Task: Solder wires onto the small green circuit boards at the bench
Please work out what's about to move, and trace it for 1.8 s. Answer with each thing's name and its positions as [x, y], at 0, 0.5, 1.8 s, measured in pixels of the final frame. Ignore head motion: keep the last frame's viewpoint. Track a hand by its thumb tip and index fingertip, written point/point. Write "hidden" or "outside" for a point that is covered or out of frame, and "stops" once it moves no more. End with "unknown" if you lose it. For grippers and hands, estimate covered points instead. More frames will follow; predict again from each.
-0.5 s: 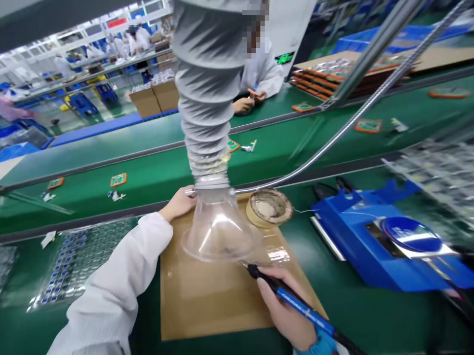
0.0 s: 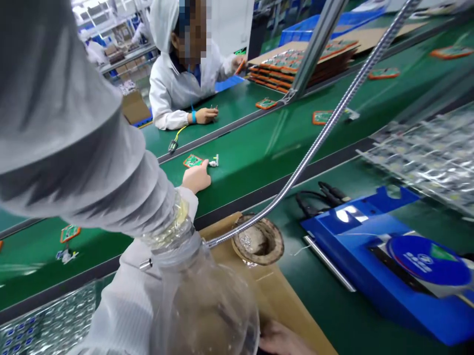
small green circuit board in orange frame: [194, 162] hidden outside
left hand: [206, 175]/[206, 165] [164, 242]/[159, 247] outside

